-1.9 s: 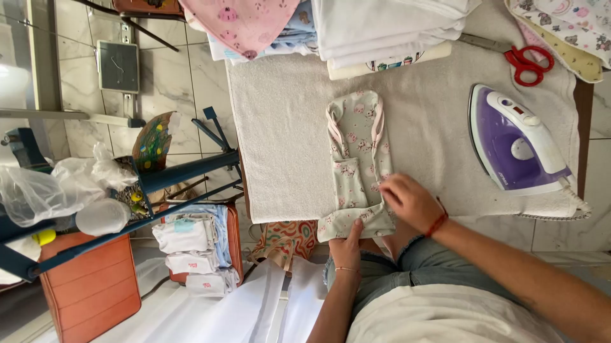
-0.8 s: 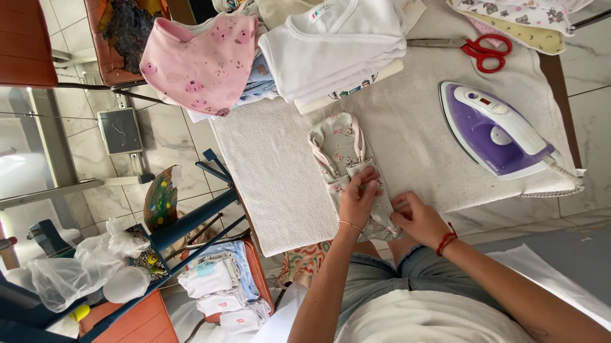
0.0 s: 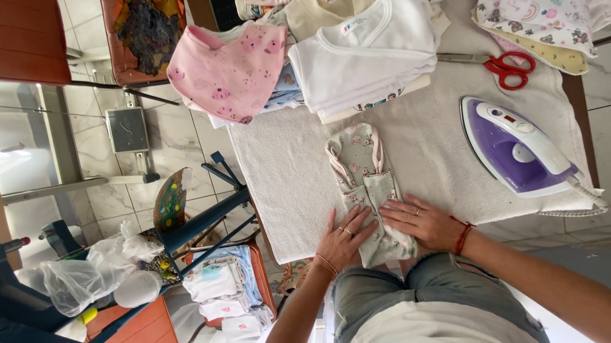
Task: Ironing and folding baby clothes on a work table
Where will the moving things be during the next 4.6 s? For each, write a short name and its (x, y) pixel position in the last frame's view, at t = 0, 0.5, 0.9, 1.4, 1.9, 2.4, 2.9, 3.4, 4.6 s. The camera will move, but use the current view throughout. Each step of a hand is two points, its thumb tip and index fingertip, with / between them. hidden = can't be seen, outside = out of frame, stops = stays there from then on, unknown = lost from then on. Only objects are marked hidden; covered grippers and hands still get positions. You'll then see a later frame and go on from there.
pale green printed baby bodysuit: (368, 193) (352, 152) (354, 154) (354, 154) (350, 152) (350, 152) (352, 167) (310, 266) (202, 287)
left hand: (358, 232)/(380, 223) (326, 155)/(325, 154) (317, 153)/(313, 161) (316, 152)/(314, 159) (326, 156)/(322, 143) (325, 184)/(310, 167) (343, 179)/(339, 177) (288, 297)/(290, 274) (220, 315)/(222, 311)
right hand: (404, 226)/(379, 219) (369, 145)/(373, 135) (365, 119)/(379, 126) (369, 123)/(383, 115) (343, 156)/(340, 130) (395, 135)/(403, 121) (351, 163)/(364, 152) (306, 262)/(299, 243) (217, 301)/(216, 303)

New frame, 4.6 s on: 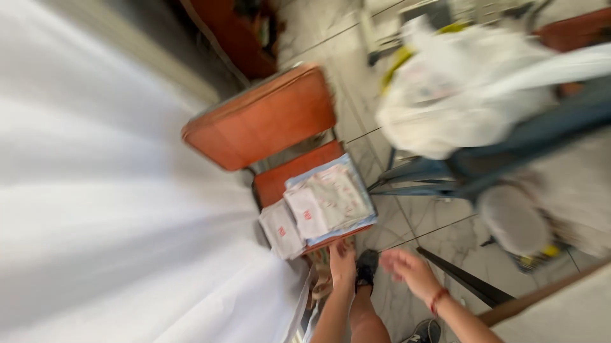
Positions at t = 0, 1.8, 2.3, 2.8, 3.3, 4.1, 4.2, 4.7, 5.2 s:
right hand: (396, 263)/(384, 256) outside outside outside unknown

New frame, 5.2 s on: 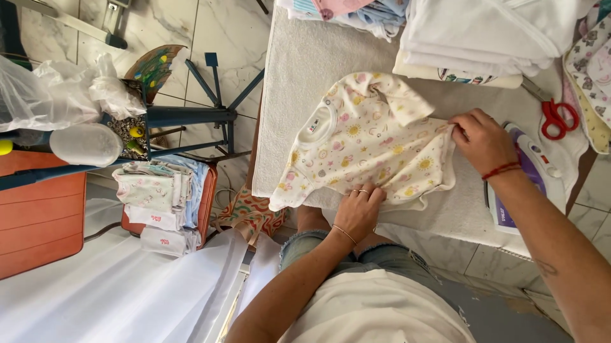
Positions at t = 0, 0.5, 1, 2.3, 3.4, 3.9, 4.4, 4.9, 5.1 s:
cream baby bodysuit with yellow and pink print: (368, 148) (368, 147) (370, 146) (386, 156) (371, 149) (365, 150) (366, 146) (370, 150) (376, 152)
purple and white iron: (530, 173) (530, 173) (530, 173) (505, 195) (430, 189) (424, 177) (358, 179) (403, 189) (412, 180)
left hand: (376, 202)/(380, 198) (432, 196)/(437, 196) (424, 197)/(426, 191) (345, 134)/(322, 122) (354, 75)/(351, 73) (311, 169)/(295, 168) (286, 179)/(281, 187) (288, 180)/(284, 187) (299, 170)/(300, 162)
right hand: (457, 128)/(450, 123) (446, 140)/(454, 132) (446, 164)/(442, 135) (513, 210)/(536, 176) (428, 192)/(448, 171) (414, 184)/(430, 159) (350, 200)/(339, 172) (405, 206)/(407, 178) (413, 196)/(422, 168)

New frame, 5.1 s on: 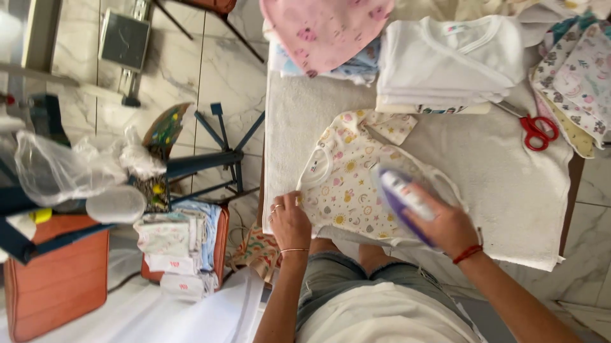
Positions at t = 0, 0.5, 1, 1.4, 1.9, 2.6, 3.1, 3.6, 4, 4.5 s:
cream baby bodysuit with yellow and pink print: (368, 181) (379, 174) (387, 186) (388, 184) (372, 188) (381, 188) (372, 188) (382, 184) (381, 182) (397, 194)
purple and white iron: (407, 202) (410, 222) (436, 202) (391, 188) (413, 181) (361, 166) (410, 190) (357, 204) (403, 203) (527, 217)
left hand: (299, 204)/(299, 197) (432, 157)/(437, 158) (377, 125)/(372, 113) (349, 112)/(336, 111) (338, 104)/(326, 102) (335, 104)/(319, 104) (337, 105)/(322, 104) (341, 104)/(326, 105) (344, 106)/(333, 99) (365, 140)/(344, 144)
right hand: (406, 218)/(410, 192) (408, 226)/(417, 198) (441, 207)/(460, 188) (387, 191)/(402, 168) (406, 186)/(418, 160) (356, 174)/(363, 150) (409, 200)/(415, 175) (348, 224)/(339, 197) (406, 220)/(403, 188) (541, 217)/(566, 199)

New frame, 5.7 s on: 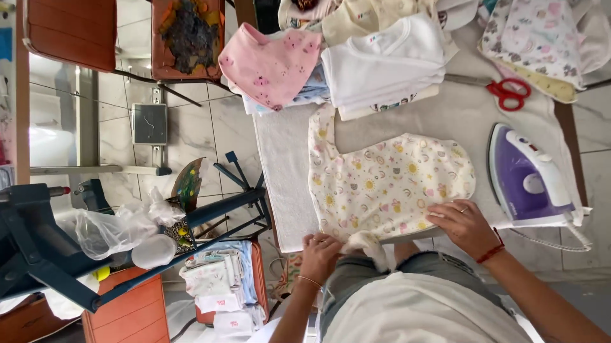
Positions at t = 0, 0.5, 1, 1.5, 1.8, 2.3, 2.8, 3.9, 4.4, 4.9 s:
left hand: (343, 252)/(346, 251) (328, 211)/(328, 208) (333, 214)/(329, 206) (336, 220)/(347, 204) (359, 225)/(356, 202) (380, 236)/(383, 218) (367, 241)/(374, 223) (324, 153)/(307, 145) (324, 187)/(320, 185) (333, 162)/(331, 162)
right hand: (440, 216)/(427, 217) (423, 197)/(431, 193) (391, 202)/(396, 197) (393, 198)/(397, 185) (395, 198)/(395, 187) (367, 165)/(376, 155) (404, 196)/(396, 193) (396, 142)/(395, 131) (414, 179)/(416, 177) (399, 185)/(399, 185)

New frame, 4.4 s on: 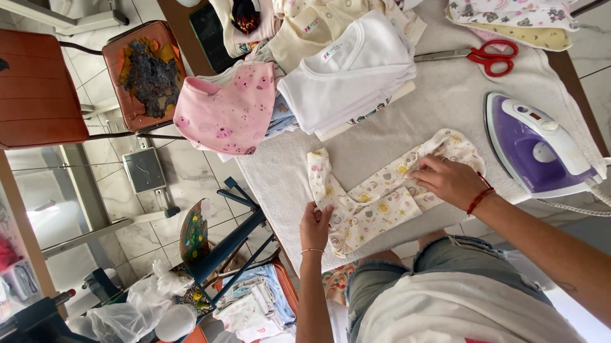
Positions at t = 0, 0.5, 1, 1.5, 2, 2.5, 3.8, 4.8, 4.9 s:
purple and white iron: (537, 146) (537, 146) (537, 146) (537, 146) (537, 146) (532, 150) (405, 206) (400, 212) (400, 212)
left hand: (326, 210)/(321, 208) (327, 187)/(325, 185) (367, 219)/(361, 200) (354, 203)/(344, 204) (383, 216)/(360, 193) (325, 227)/(321, 228) (326, 222)/(320, 223) (340, 226)/(331, 231) (337, 226)/(332, 227)
right hand: (416, 183)/(418, 180) (403, 188)/(402, 188) (387, 187)/(389, 166) (409, 187)/(403, 172) (384, 206)/(381, 175) (532, 157)/(560, 126) (392, 220)/(387, 192) (395, 225)/(381, 197) (394, 227)/(384, 197)

